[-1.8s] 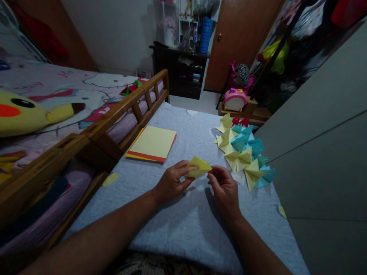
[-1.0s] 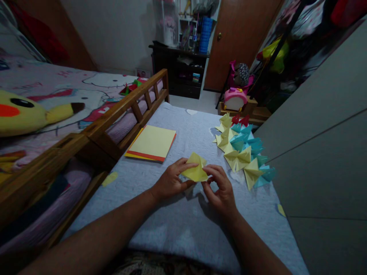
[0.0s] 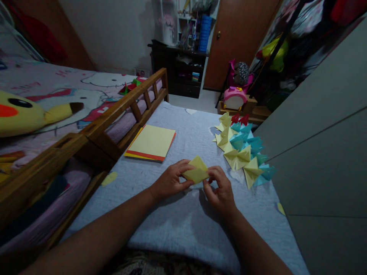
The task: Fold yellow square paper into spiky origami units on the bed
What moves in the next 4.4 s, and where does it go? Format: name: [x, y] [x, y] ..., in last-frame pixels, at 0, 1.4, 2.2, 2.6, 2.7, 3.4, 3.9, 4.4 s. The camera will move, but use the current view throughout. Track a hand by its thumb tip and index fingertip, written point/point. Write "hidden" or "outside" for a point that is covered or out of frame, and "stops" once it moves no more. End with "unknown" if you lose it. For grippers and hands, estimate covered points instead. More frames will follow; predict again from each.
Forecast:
left hand: [194, 182]/[198, 174] [193, 188]/[197, 180] [194, 175]/[192, 167] [195, 174]/[194, 164] [195, 175]/[195, 165] [194, 176]/[193, 166] [195, 177]/[194, 168] [196, 179]/[197, 176]
right hand: [206, 183]/[203, 179] [204, 187]/[198, 184] [212, 175]/[215, 169] [206, 175]/[207, 167] [206, 175]/[207, 166] [205, 177]/[203, 165] [208, 177]/[207, 165] [207, 177]/[208, 162]

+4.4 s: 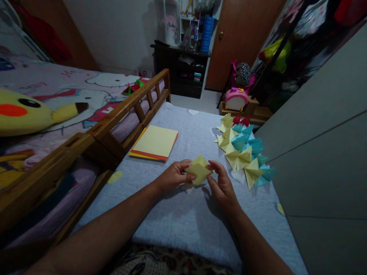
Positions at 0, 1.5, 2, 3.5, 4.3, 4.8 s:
left hand: [198, 178]/[199, 176] [198, 184]/[203, 167] [197, 185]/[202, 172] [195, 184]/[199, 168] stops
right hand: [209, 177]/[210, 162] [206, 182]/[202, 168] [218, 173]/[211, 167] [210, 177]/[210, 175] [206, 184]/[199, 171] [206, 182]/[206, 170]

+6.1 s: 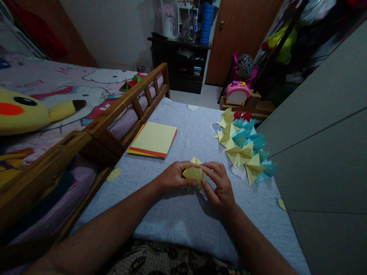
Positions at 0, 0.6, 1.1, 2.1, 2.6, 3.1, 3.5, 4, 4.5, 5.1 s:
left hand: [198, 185]/[201, 173] [199, 187]/[201, 173] [199, 189]/[202, 175] [199, 189]/[202, 174] [199, 184]/[202, 171] [198, 183]/[201, 168] [197, 185]/[200, 166] [195, 184]/[199, 169] [195, 184]/[199, 170] [193, 177]/[198, 169]
right hand: [203, 180]/[197, 168] [202, 180]/[198, 170] [202, 180]/[196, 176] [201, 179]/[199, 180] [202, 181]/[202, 171] [205, 181]/[200, 174] [205, 179]/[201, 169] [205, 179]/[200, 171] [206, 177]/[200, 174] [206, 176]/[201, 169]

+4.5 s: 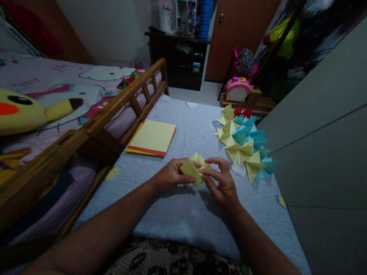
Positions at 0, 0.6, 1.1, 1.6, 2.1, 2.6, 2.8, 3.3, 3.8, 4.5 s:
folded yellow origami paper: [194, 169] [195, 167] [195, 166] [199, 165] [200, 169] [200, 170] [200, 170] [200, 173] [201, 174] [196, 161]
left hand: [195, 182]/[199, 168] [193, 175]/[197, 167] [192, 169]/[196, 170] [197, 177]/[200, 171] [193, 178]/[204, 164] [193, 179]/[205, 168] [193, 179]/[205, 168] [191, 178]/[205, 169] [195, 178]/[205, 170] [197, 173]/[200, 170]
right hand: [205, 176]/[199, 172] [206, 175]/[200, 167] [208, 173]/[202, 166] [211, 165]/[207, 172] [203, 169]/[204, 178] [204, 169]/[205, 177] [204, 169]/[204, 177] [201, 171]/[205, 173] [201, 173]/[204, 172] [206, 173]/[207, 166]

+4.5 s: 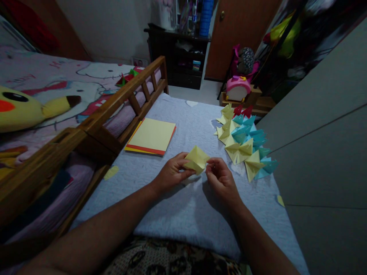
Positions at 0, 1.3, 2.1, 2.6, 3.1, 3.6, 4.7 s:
folded yellow origami paper: [196, 160] [195, 160] [197, 162] [198, 165] [200, 167] [203, 172] [199, 161]
left hand: [196, 172]/[199, 169] [202, 171]/[199, 164] [205, 170]/[204, 168] [207, 175]/[205, 168] [206, 173]/[206, 169] [206, 179]/[206, 177] [203, 166]/[202, 165]
right hand: [206, 172]/[207, 165] [204, 168]/[208, 167] [204, 167]/[205, 175] [205, 167]/[208, 173] [204, 167]/[211, 157] [206, 166]/[209, 173] [199, 170]/[196, 168]

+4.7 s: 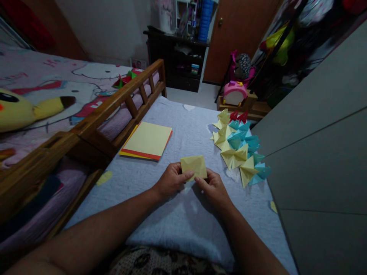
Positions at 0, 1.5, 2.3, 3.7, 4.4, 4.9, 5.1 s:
left hand: [197, 173]/[197, 171] [189, 173]/[186, 165] [192, 172]/[190, 171] [189, 174]/[193, 171] [191, 176]/[195, 163] [188, 179]/[188, 165] [188, 176]/[192, 168]
right hand: [193, 177]/[191, 174] [198, 174]/[197, 176] [201, 172]/[206, 165] [205, 172]/[203, 168] [204, 175]/[200, 170] [200, 183]/[192, 172] [201, 183]/[192, 172]

